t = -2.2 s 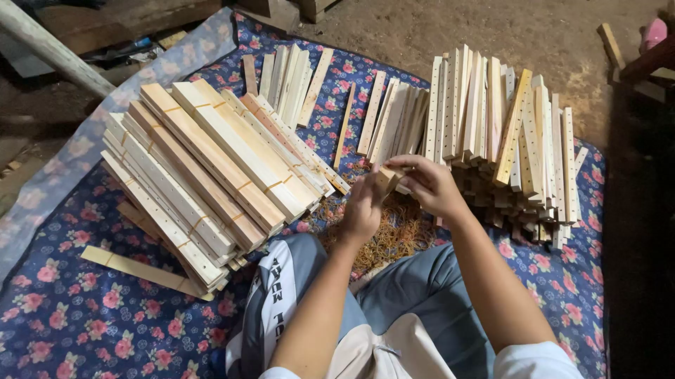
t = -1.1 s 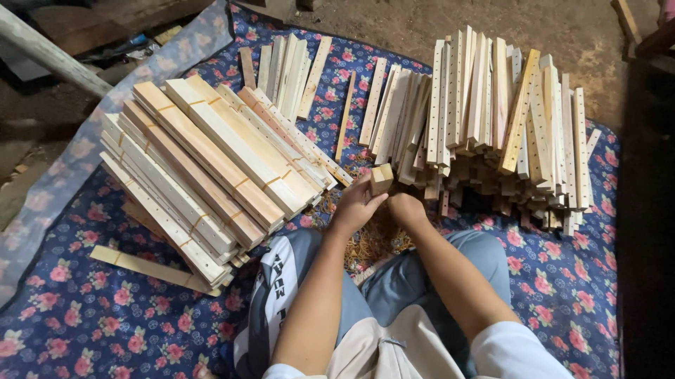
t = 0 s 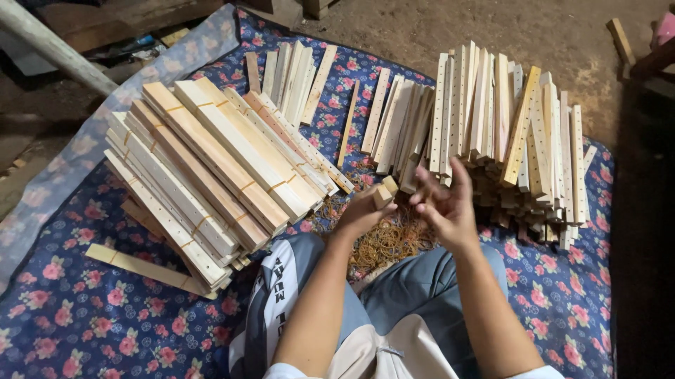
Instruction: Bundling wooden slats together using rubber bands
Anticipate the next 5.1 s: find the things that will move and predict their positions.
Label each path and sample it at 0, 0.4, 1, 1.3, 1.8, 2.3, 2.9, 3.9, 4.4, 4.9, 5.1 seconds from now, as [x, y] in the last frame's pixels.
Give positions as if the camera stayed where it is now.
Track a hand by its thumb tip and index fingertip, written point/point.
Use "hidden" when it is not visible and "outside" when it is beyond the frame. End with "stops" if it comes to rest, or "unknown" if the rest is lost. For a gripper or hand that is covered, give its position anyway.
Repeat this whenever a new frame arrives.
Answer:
bundle of pale drilled slats: [382, 197] [383, 204] [373, 193] [383, 194] [386, 194] [404, 203] [367, 189] [378, 202] [437, 195] [393, 211] [395, 200]
orange rubber band: [424, 198] [393, 208] [392, 206] [391, 205] [401, 202] [397, 207] [393, 213] [383, 192] [378, 181] hidden hidden
left hand: [399, 209]/[390, 196] [401, 204]/[402, 192] [391, 199]/[380, 188] [401, 208]/[390, 189] [401, 207]/[392, 191] [414, 206]/[411, 199] [384, 193]/[379, 183] [387, 202]/[389, 186] [398, 194]/[396, 173] [404, 226]/[408, 200] [399, 218]/[395, 185]
right hand: [420, 204]/[452, 155] [393, 210]/[382, 172] [394, 221]/[391, 218] [389, 204]/[389, 204] [414, 216]/[416, 177] [388, 197]/[396, 192] [387, 233]/[393, 202] [376, 243]/[385, 220] [535, 200]/[525, 200] [395, 205]/[393, 196] [416, 190]/[414, 173]

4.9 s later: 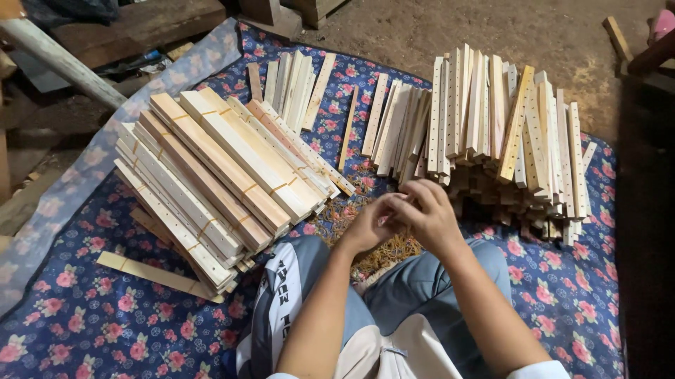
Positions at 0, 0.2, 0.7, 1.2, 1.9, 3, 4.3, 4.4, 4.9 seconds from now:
bundle of pale drilled slats: [393, 214] [395, 203] [394, 208] [394, 205] [384, 207] [397, 170] [443, 154] [446, 162] [430, 193]
orange rubber band: hidden [409, 193] [406, 193] [425, 182] [404, 214] [399, 179] hidden hidden hidden
left hand: [405, 228]/[408, 203] [400, 221]/[396, 189] [411, 222]/[402, 191] [404, 216]/[406, 194] [403, 210]/[399, 203] [404, 197]/[398, 185] [441, 175]/[438, 144] [434, 187]/[435, 153] [447, 168]/[434, 124]
right hand: [395, 208]/[392, 199] [415, 193]/[412, 176] [405, 190]/[403, 179] [441, 166]/[443, 160] [414, 216]/[410, 205] [402, 180]/[406, 176] [440, 117]/[445, 101] [442, 122]/[452, 102] [435, 172]/[424, 157]

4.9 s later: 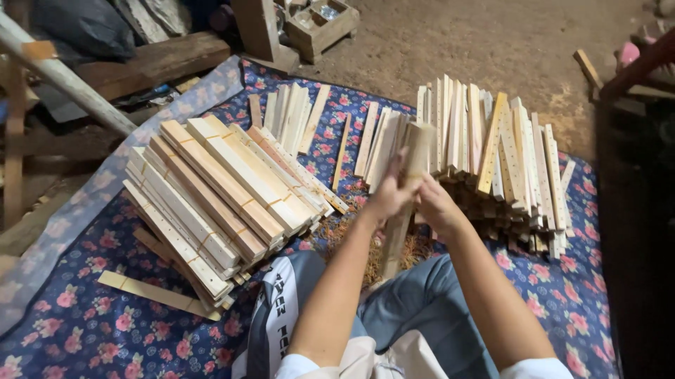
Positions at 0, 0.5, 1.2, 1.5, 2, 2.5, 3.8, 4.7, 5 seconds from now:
bundle of pale drilled slats: [406, 200] [395, 190] [351, 166] [302, 162] [264, 164] [266, 160] [289, 160] stops
yellow drilled slat: [493, 143] [493, 143] [493, 143] [493, 143] [493, 143] [493, 143] [493, 143] [485, 133] [519, 138]
pale wooden slat: hidden hidden hidden hidden hidden hidden [466, 115] [390, 137] [410, 192]
orange rubber band: hidden [394, 115] [340, 132] [296, 137] hidden hidden hidden hidden hidden
left hand: [424, 180]/[410, 142] [411, 127]/[404, 131] [367, 175]/[341, 158] [334, 189]/[315, 173] [326, 194]/[313, 194] [312, 185]/[301, 192] [406, 200]/[406, 193] [402, 145]/[405, 116] [407, 208]/[420, 184]
right hand: [414, 184]/[404, 171] [381, 245]/[378, 234] [361, 224]/[364, 203] [336, 227]/[324, 207] [313, 196]/[302, 183] [304, 197]/[298, 182] [439, 157]/[441, 157] [467, 197]/[466, 170] [539, 152]/[530, 143]

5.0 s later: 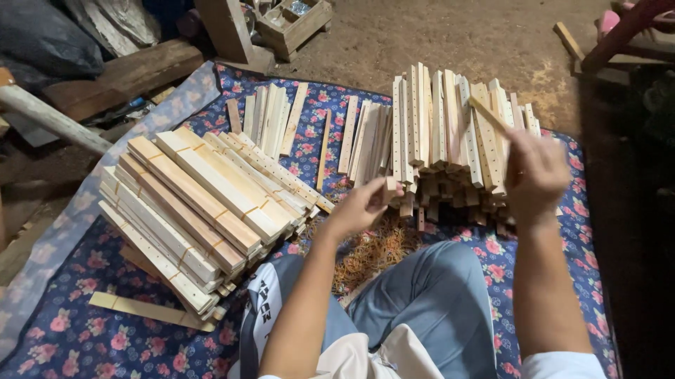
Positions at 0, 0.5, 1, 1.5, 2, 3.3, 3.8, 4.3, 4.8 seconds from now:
yellow drilled slat: [500, 124] [385, 193] [376, 193] [366, 184] [365, 185] [371, 188] [370, 187] [370, 183] [365, 205]
pale wooden slat: [390, 192] [372, 186] [370, 193] [358, 185] [358, 186] [363, 193] [362, 192] [362, 188] [357, 209]
orange rubber band: hidden hidden hidden hidden [363, 222] [397, 179] [379, 182] [385, 190] hidden
left hand: [389, 208]/[400, 182] [379, 199]/[384, 171] [378, 184]/[377, 169] [370, 183]/[360, 159] [369, 189]/[360, 162] [380, 196]/[376, 176] [379, 191]/[371, 163] [381, 191]/[368, 164] [367, 180]/[370, 187]
right hand: [519, 140]/[508, 131] [397, 159]/[393, 147] [372, 175]/[380, 154] [373, 230]/[372, 230] [367, 224]/[366, 217] [393, 177]/[426, 128] [382, 191]/[383, 157] [400, 194]/[421, 159] [355, 174]/[361, 140]

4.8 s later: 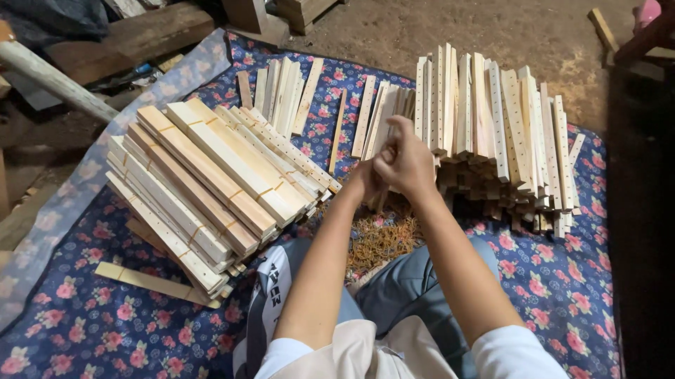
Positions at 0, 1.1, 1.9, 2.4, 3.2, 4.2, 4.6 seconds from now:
yellow drilled slat: [382, 189] [413, 154] [380, 160] [375, 163] [384, 164] [364, 160] [383, 167]
pale wooden slat: [376, 193] [413, 163] [375, 158] [372, 161] [382, 162] [366, 165] [380, 170]
orange rubber band: hidden hidden hidden hidden [405, 153] [386, 161] [399, 151]
left hand: [388, 164]/[391, 172] [361, 149]/[363, 149] [392, 146]/[382, 122] [387, 146]/[381, 129] [399, 152]/[396, 136] [383, 159]/[373, 151] [409, 169]/[394, 153]
right hand: [380, 157]/[389, 122] [472, 167]/[495, 144] [386, 200]/[379, 205] [388, 205]/[387, 197] [405, 155]/[412, 144] [397, 165]/[402, 142] [377, 148]/[428, 100]

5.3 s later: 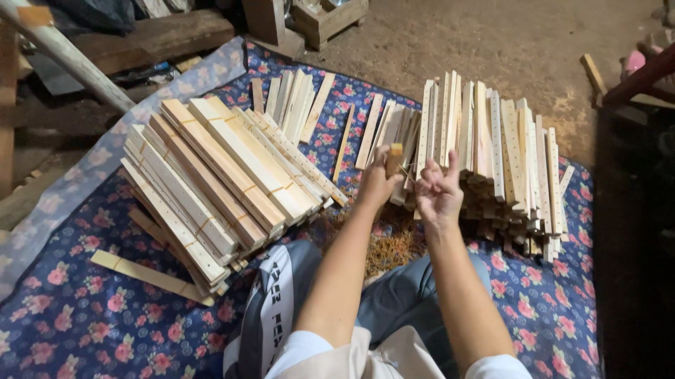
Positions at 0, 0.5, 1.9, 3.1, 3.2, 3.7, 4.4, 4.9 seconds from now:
yellow drilled slat: [392, 166] [403, 166] [414, 204] [425, 179] [419, 167] [434, 195] [418, 173] [383, 158]
pale wooden slat: [389, 168] [399, 168] [404, 202] [415, 177] [408, 169] [426, 190] [410, 170] [376, 159]
orange rubber band: hidden hidden [387, 275] hidden hidden [399, 259] [389, 231] [383, 214]
orange rubber band: [408, 174] [411, 158] [432, 131] [433, 130] [424, 121] [459, 135] [431, 120] [380, 108]
left hand: [402, 177]/[390, 151] [390, 163]/[405, 177] [413, 159]/[428, 176] [427, 219]/[419, 222] [423, 213]/[413, 213] [429, 240]/[419, 235] [415, 200]/[411, 203] [377, 184]/[380, 179]
right hand: [432, 176]/[455, 147] [392, 160]/[421, 109] [418, 156]/[424, 132] [416, 136]/[450, 103] [401, 151]/[439, 108] [454, 127]/[476, 107] [422, 146]/[448, 114] [373, 242]/[386, 205]

